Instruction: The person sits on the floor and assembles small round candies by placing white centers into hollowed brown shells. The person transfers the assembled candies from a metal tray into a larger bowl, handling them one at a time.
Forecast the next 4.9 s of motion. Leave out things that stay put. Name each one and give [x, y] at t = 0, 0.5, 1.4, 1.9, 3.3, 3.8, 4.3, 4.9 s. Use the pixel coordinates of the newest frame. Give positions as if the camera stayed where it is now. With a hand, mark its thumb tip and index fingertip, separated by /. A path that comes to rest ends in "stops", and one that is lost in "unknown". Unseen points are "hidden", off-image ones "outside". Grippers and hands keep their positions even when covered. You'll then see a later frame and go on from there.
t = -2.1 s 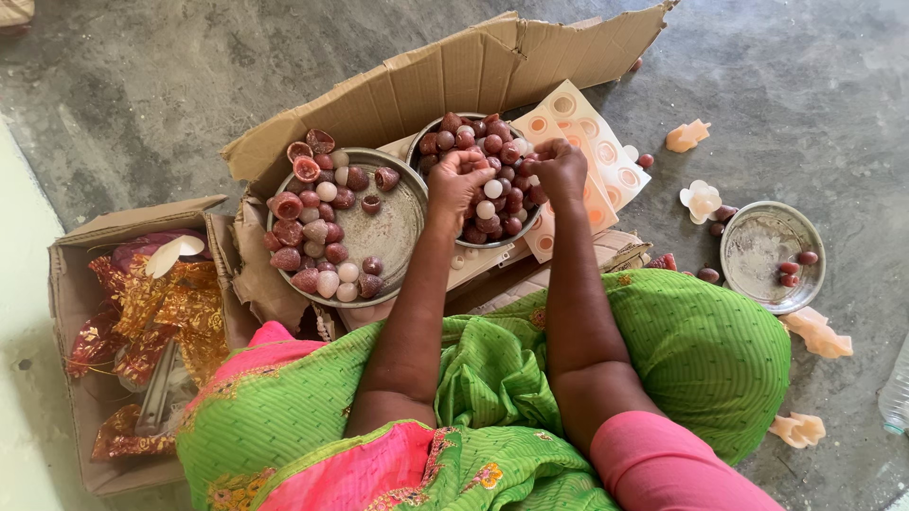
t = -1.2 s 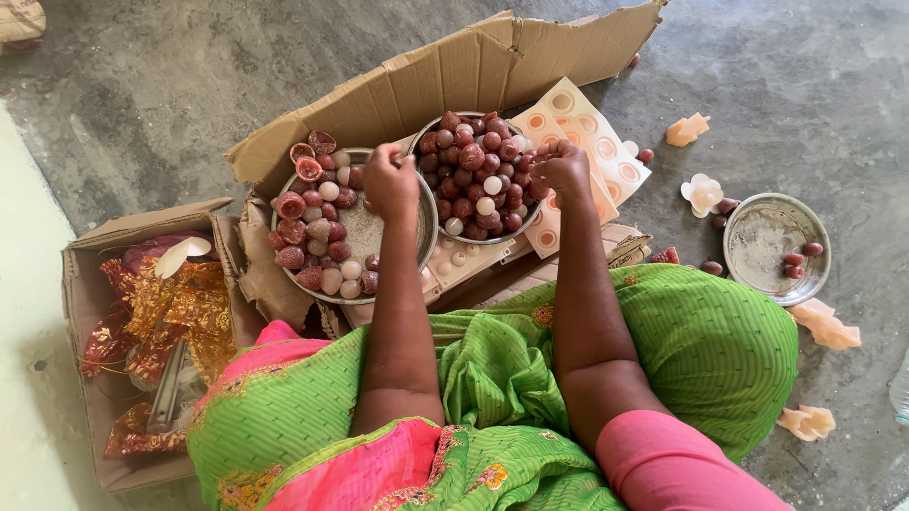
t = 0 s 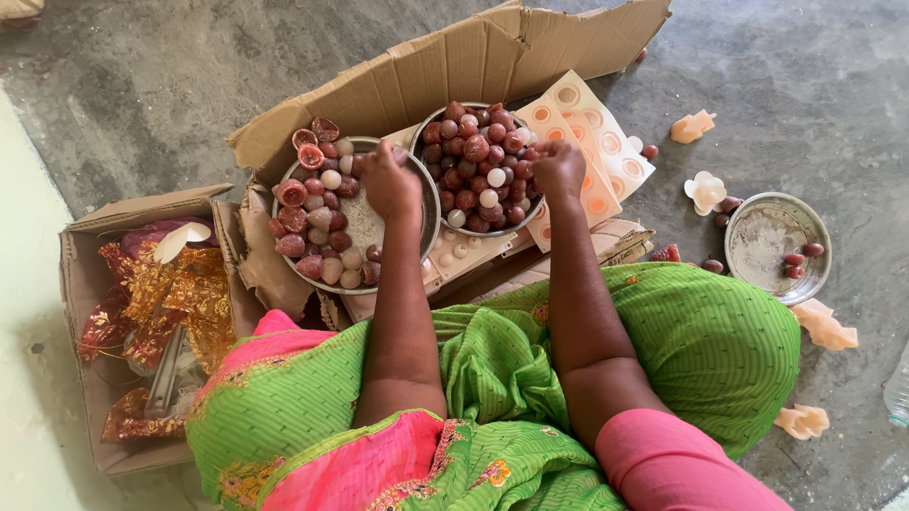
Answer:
hollow brown candy shell: [452, 161] [498, 159] hidden hidden hidden hidden hidden hidden
left hand: [402, 174]/[390, 152] [511, 175]/[508, 144] [472, 145]/[470, 149] [503, 167]/[494, 162] [510, 167]/[500, 163] [499, 161]/[491, 158] [407, 163]/[392, 150] [347, 134]/[333, 130]
right hand: [531, 162]/[537, 151] [513, 167]/[512, 155] [513, 197]/[522, 190] [520, 193]/[519, 170] [539, 193]/[542, 187] [540, 203]/[550, 185] [554, 164]/[565, 153] [524, 135]/[530, 126]

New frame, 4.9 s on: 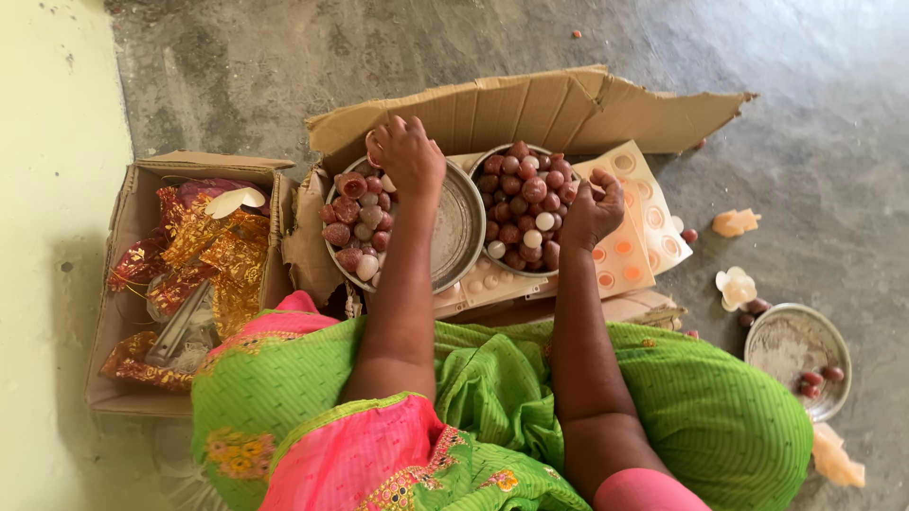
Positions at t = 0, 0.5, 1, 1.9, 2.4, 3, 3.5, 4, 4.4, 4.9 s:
white candy ball: hidden hidden hidden hidden hidden hidden hidden [450, 173] [563, 162] [545, 173]
left hand: [424, 141]/[413, 134] [373, 115]/[365, 114] [404, 134]/[389, 159] [390, 196]/[390, 176] [358, 174]/[359, 162] [384, 197]/[383, 189] [386, 193]/[384, 186] [408, 188]/[413, 173] [495, 170]/[502, 158] [503, 186]/[502, 169]
right hand: [587, 181]/[595, 174] [445, 139]/[453, 129] [405, 134]/[412, 144] [395, 203]/[394, 165] [417, 184]/[411, 164] [401, 197]/[394, 174] [405, 211]/[401, 189] [451, 171]/[454, 154] [559, 170]/[568, 158] [548, 180]/[551, 165]

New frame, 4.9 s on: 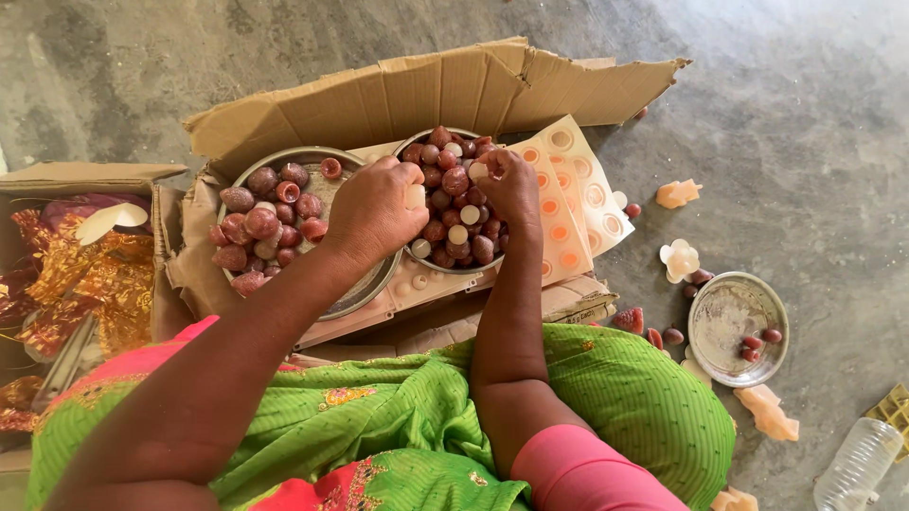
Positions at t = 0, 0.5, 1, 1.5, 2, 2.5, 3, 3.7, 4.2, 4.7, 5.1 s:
white candy ball: [413, 196] [414, 201] [420, 187] [411, 181] [508, 143] [471, 144] [467, 152] [459, 153] [450, 154] stops
white candy ball: [479, 172] [477, 182] [492, 199] stops
white candy ball: hidden hidden hidden hidden hidden [350, 209] [350, 209] [366, 169] hidden hidden hidden
left hand: [415, 203]/[414, 183] [409, 208]/[416, 187] [421, 200]/[424, 172] [414, 198]/[417, 143] [392, 199]/[391, 165] [349, 244]/[365, 233] [359, 250]/[371, 235] [410, 182]/[394, 165] [402, 190]/[391, 185] [353, 213]/[357, 215] [356, 213]/[357, 217]
right hand: [481, 180]/[484, 162] [476, 176]/[478, 155] [485, 165]/[486, 151] [435, 193]/[423, 163] [511, 151]/[516, 121] [471, 149]/[473, 127] [466, 158]/[469, 136] [443, 164]/[442, 132] [482, 144]/[490, 110] [495, 166]/[499, 143] [483, 178]/[481, 157]

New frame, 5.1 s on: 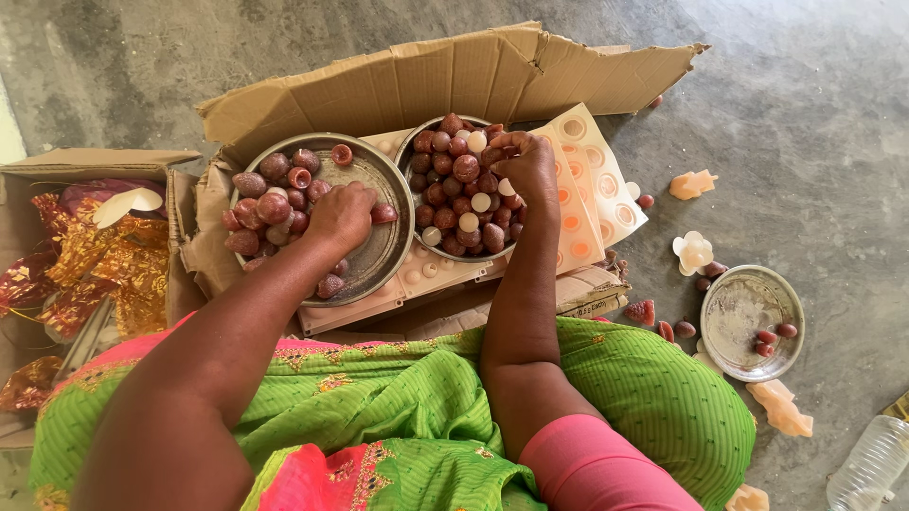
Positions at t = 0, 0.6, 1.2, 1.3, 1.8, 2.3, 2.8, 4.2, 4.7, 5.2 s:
white candy ball: hidden hidden [401, 179] [402, 181] [430, 165] [524, 138] [510, 177] [501, 176] stops
left hand: [368, 204]/[369, 208] [376, 184]/[386, 172] [404, 188]/[405, 173] [404, 187]/[406, 173] [433, 164]/[419, 129] [398, 213]/[397, 194] [384, 223]/[385, 216] [393, 198]/[389, 169] [347, 223]/[353, 222] [350, 218]/[356, 217]
right hand: [495, 168]/[493, 146] [493, 172]/[490, 148] [517, 149]/[523, 135] [519, 147]/[524, 131] [437, 188]/[423, 152] [521, 136]/[528, 123] [509, 186]/[514, 167] [491, 135]/[490, 120] [482, 128]/[476, 122] [487, 132]/[479, 123]

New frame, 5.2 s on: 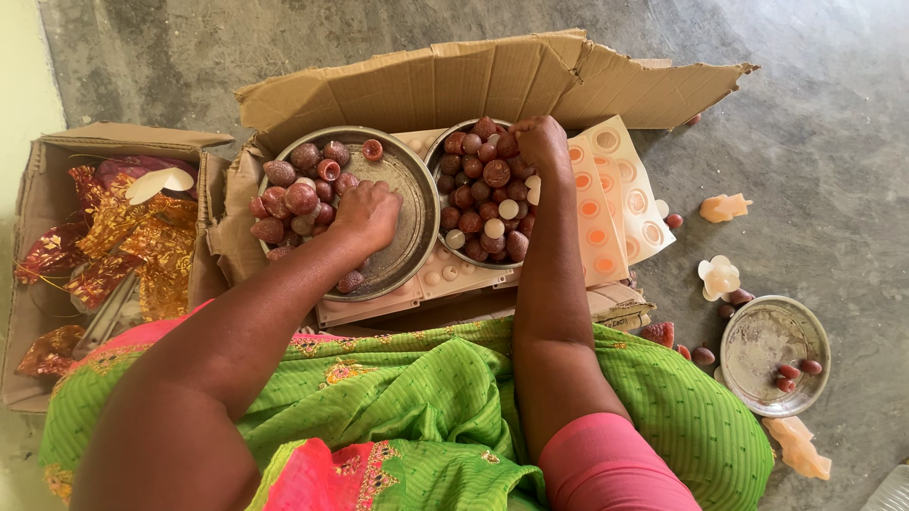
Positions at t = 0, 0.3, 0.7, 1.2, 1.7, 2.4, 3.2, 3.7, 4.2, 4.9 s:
round brown candy: hidden hidden [392, 177] [442, 172] [461, 168] [560, 228] hidden hidden hidden hidden
left hand: [379, 215]/[384, 214] [390, 214]/[396, 205] [392, 212]/[401, 199] [451, 186]/[447, 130] [465, 188]/[458, 123] [492, 208]/[487, 193] [512, 258]/[506, 248] [524, 369]/[511, 347] [531, 424]/[529, 386] [494, 391]/[479, 371]
right hand: [520, 138]/[513, 128] [522, 142]/[513, 130] [521, 140]/[515, 129] [466, 170]/[459, 137] [478, 177]/[467, 149] [561, 216]/[562, 203] [563, 219]/[573, 212] [567, 243]/[581, 226] [576, 284]/[576, 277] [495, 258]/[501, 244]

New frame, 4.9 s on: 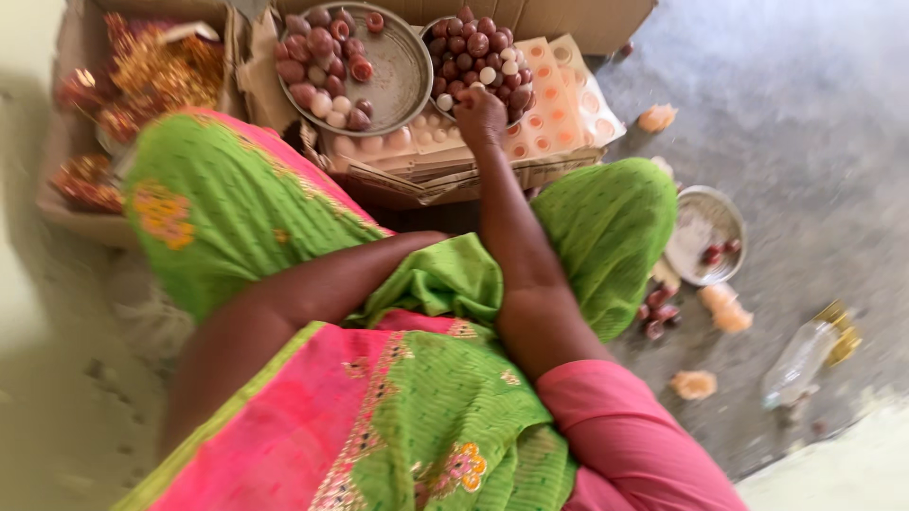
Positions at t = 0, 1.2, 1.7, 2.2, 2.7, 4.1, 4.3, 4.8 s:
large hollow brown candy shell: hidden hidden hidden outside hidden [392, 16] stops
left hand: [459, 253]/[445, 244] [370, 81]/[372, 90] [380, 79]/[366, 85] [376, 84]/[383, 53] [353, 37]/[348, 35] [321, 33]/[322, 44] [322, 30]/[320, 40] [293, 27]/[286, 42]
right hand: [457, 106]/[461, 96] [361, 54]/[367, 44] [366, 62]/[369, 54] [437, 3]/outside [420, 48]/[421, 44] [426, 63]/[423, 60] stops

